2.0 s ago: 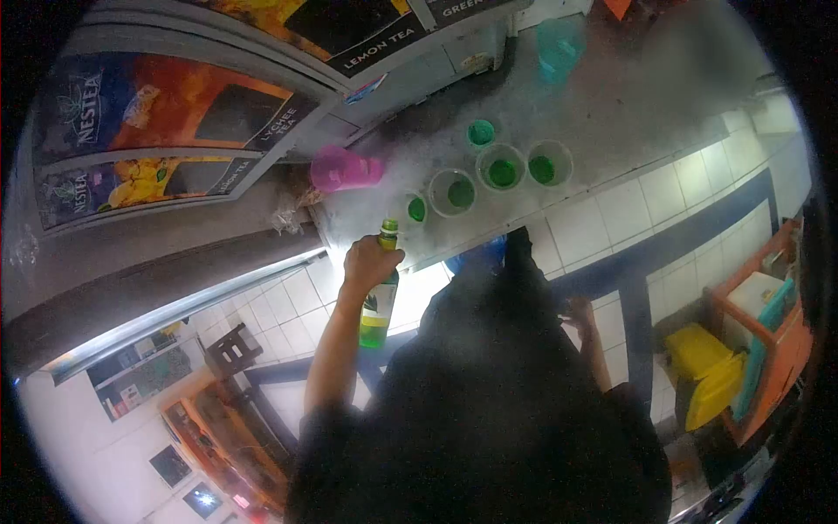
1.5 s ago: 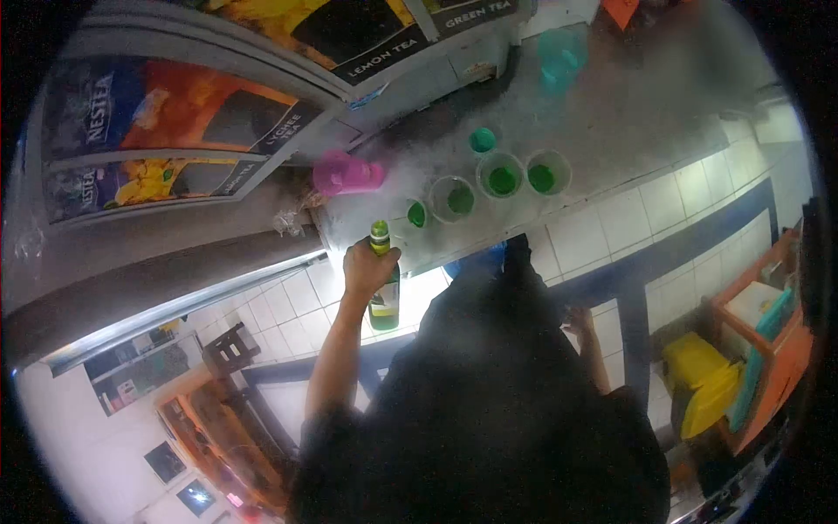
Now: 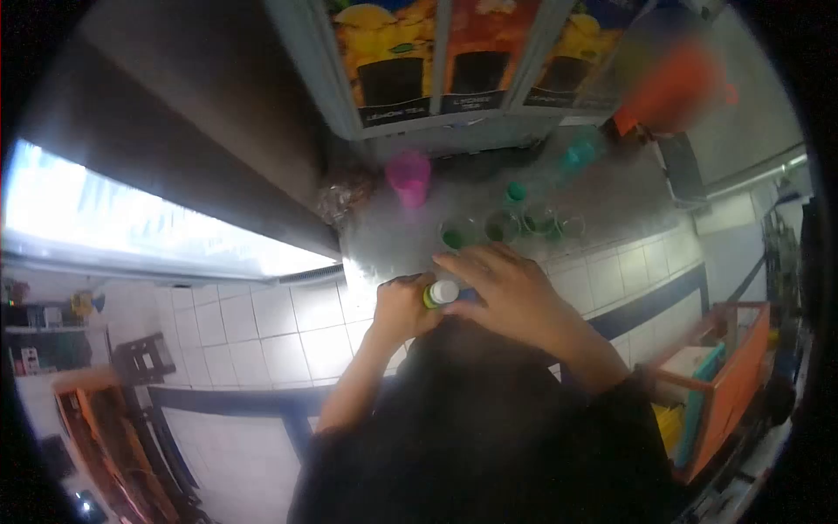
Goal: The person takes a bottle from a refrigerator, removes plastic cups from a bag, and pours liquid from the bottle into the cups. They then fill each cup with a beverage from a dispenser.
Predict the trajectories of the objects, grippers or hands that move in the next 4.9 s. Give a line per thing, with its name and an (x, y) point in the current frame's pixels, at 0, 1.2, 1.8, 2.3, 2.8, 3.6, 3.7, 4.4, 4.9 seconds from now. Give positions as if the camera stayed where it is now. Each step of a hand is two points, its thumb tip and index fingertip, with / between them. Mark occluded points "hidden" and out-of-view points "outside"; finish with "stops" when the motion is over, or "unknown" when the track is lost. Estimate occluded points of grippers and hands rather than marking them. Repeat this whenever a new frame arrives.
green syrup bottle: (427, 299) (388, 304) (408, 283) (403, 252) (392, 250) stops
white bottle cap: (445, 291) (361, 299) (423, 271) (392, 237) stops
clear plastic cup with green syrup: (568, 228) (568, 228) (568, 228) (568, 228) (565, 219) (557, 132) (560, 128) stops
left hand: (444, 296)/(435, 281) (418, 299)/(413, 276) (427, 275)/(421, 263) (411, 226)/(400, 228) (424, 263)/(363, 255) (490, 305)/(455, 319) (496, 303)/(460, 315) (553, 270)/(528, 266) (545, 280)/(522, 280)
right hand: (451, 297)/(452, 255) (425, 312)/(418, 247) (416, 284)/(428, 265) (507, 244)/(523, 222) (567, 234)/(578, 198) (553, 130)/(557, 114) (554, 125)/(560, 115) (551, 125)/(552, 124) (549, 123)/(546, 123)

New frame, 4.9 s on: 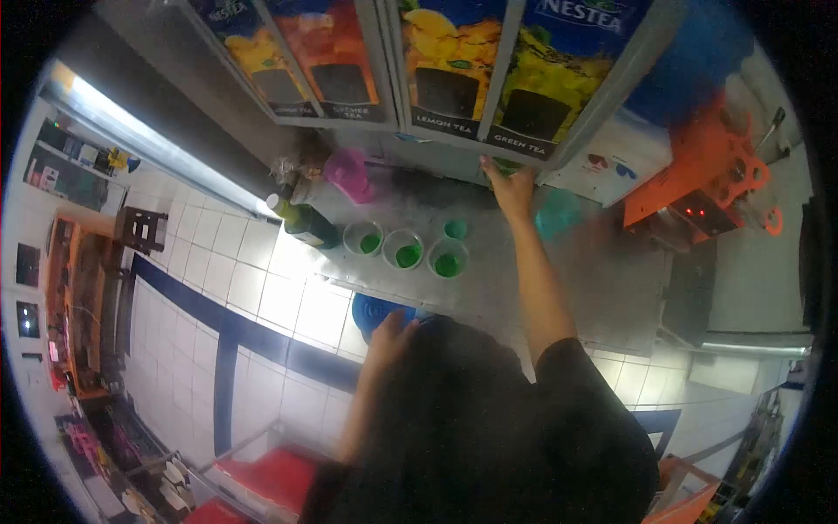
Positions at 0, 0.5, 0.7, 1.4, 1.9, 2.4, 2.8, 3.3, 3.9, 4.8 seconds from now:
clear plastic cup with green syrup: (505, 168) (504, 169) (508, 168) (509, 168) (503, 169) (508, 168) (506, 169) (504, 170) (499, 178) (553, 303)
clear plastic cup with green syrup: (448, 258) (448, 258) (451, 261) (453, 282) (381, 305) (378, 307) (378, 306) (383, 304) (402, 307) (495, 173)
left hand: (415, 319)/(401, 308) (446, 285)/(414, 265) (459, 277)/(421, 258) (464, 295)/(432, 262) (397, 320)/(361, 285) (394, 325)/(358, 287) (400, 323)/(362, 283) (405, 323)/(366, 282) (424, 326)/(387, 280) (524, 174)/(504, 155)
right hand: (479, 158)/(490, 161) (480, 154)/(522, 146) (482, 156)/(526, 140) (478, 157)/(511, 148) (481, 158)/(524, 152) (483, 156)/(521, 155) (486, 159)/(518, 151) (483, 165)/(520, 150) (483, 180)/(515, 162) (537, 298)/(568, 290)

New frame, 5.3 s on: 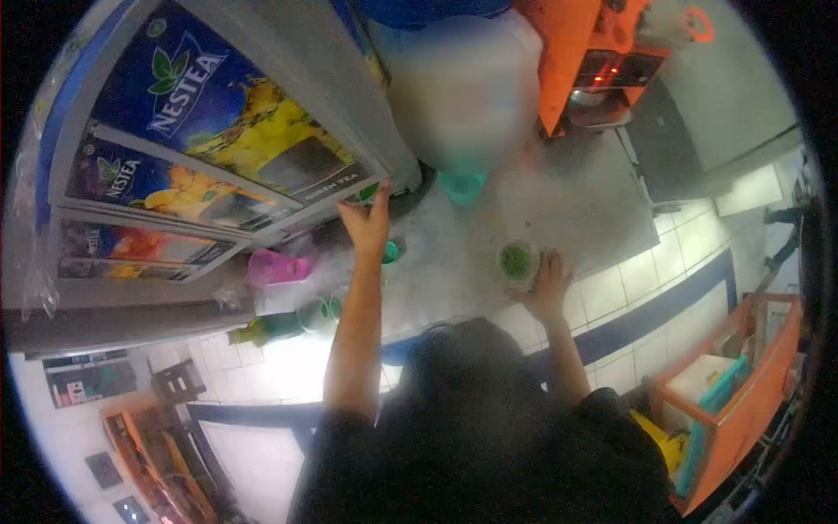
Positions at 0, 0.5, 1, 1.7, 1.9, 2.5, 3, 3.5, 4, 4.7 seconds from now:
clear plastic cup with green syrup: (363, 195) (367, 193) (369, 192) (371, 188) (368, 179) (368, 177) (368, 177) (370, 189) (438, 243) (476, 267)
left hand: (386, 182)/(358, 178) (384, 181)/(349, 177) (385, 181)/(354, 178) (381, 186)/(345, 183) (383, 188)/(344, 184) (381, 190)/(340, 183) (381, 190)/(341, 184) (382, 194)/(342, 188) (449, 256)/(419, 229) (377, 314)/(347, 317)

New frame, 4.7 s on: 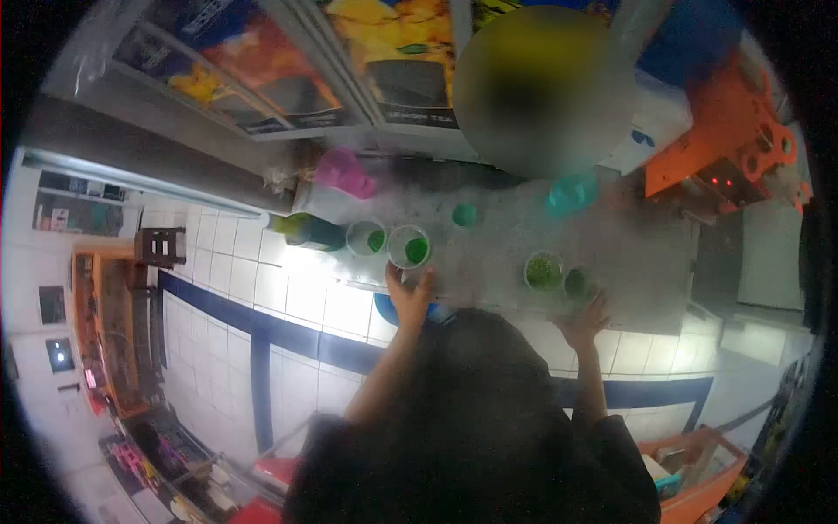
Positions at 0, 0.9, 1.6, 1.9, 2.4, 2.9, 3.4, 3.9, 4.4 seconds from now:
clear plastic cup with green syrup: (410, 248) (494, 158) (496, 158) (498, 155) (501, 151) (494, 144) stops
left hand: (432, 270)/(396, 258) (516, 159)/(493, 145) (519, 156)/(493, 144) (522, 154)/(495, 140) (519, 152)/(484, 133) (511, 159)/(473, 131) stops

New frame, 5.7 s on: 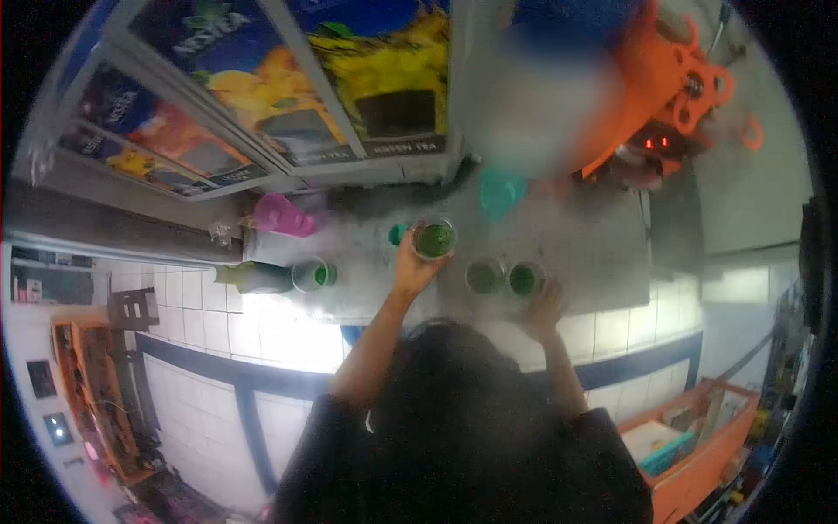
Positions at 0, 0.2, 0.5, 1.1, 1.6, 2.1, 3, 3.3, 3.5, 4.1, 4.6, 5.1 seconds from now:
clear plastic cup with green syrup: (433, 240) (438, 273) stops
clear plastic cup with green syrup: (316, 275) (316, 275) (316, 275) (334, 246) (414, 173) (423, 172) (428, 172) (429, 172) (417, 175) (409, 169) (417, 169) (416, 169)
left hand: (449, 250)/(421, 219) (453, 287)/(431, 251) (410, 309)/(385, 286) (355, 246)/(319, 238) (434, 170)/(415, 157) (437, 168)/(397, 149) (440, 167)/(391, 146) (436, 167)/(402, 149) (442, 168)/(411, 149) (441, 164)/(412, 145) (442, 164)/(407, 148) (438, 164)/(403, 146)
right hand: (504, 312)/(548, 276) (504, 313)/(549, 277) (504, 313)/(549, 277) (503, 313)/(548, 276) (504, 314)/(548, 277) (506, 314)/(542, 274) (514, 299)/(539, 269) (508, 314)/(549, 279) stops

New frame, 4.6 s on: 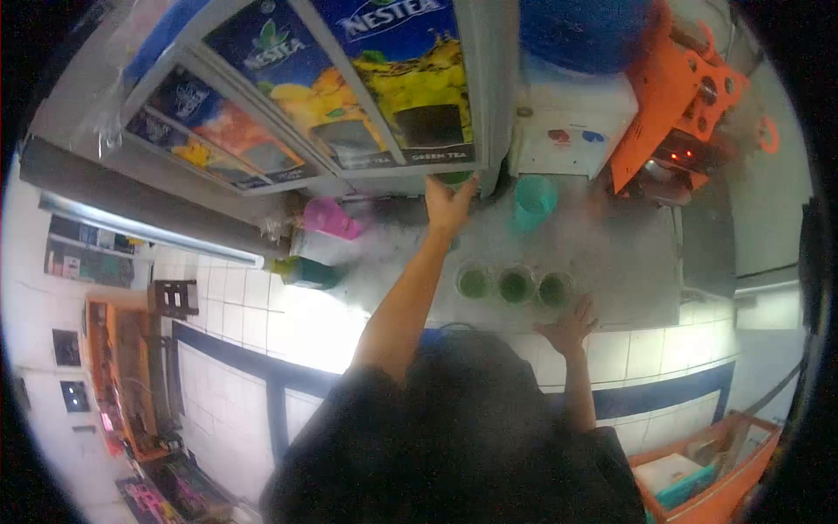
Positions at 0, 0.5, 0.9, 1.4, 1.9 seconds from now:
clear plastic cup with green syrup: (453, 179) (451, 179) (453, 179) (451, 181) (451, 198)
left hand: (475, 174)/(444, 160) (472, 175)/(441, 158) (473, 178)/(444, 161) (468, 180)/(444, 164) (465, 204)/(438, 180)
right hand: (534, 325)/(579, 292) (532, 323)/(579, 291) (530, 323)/(578, 290) (537, 325)/(579, 294) (519, 424)/(559, 416)

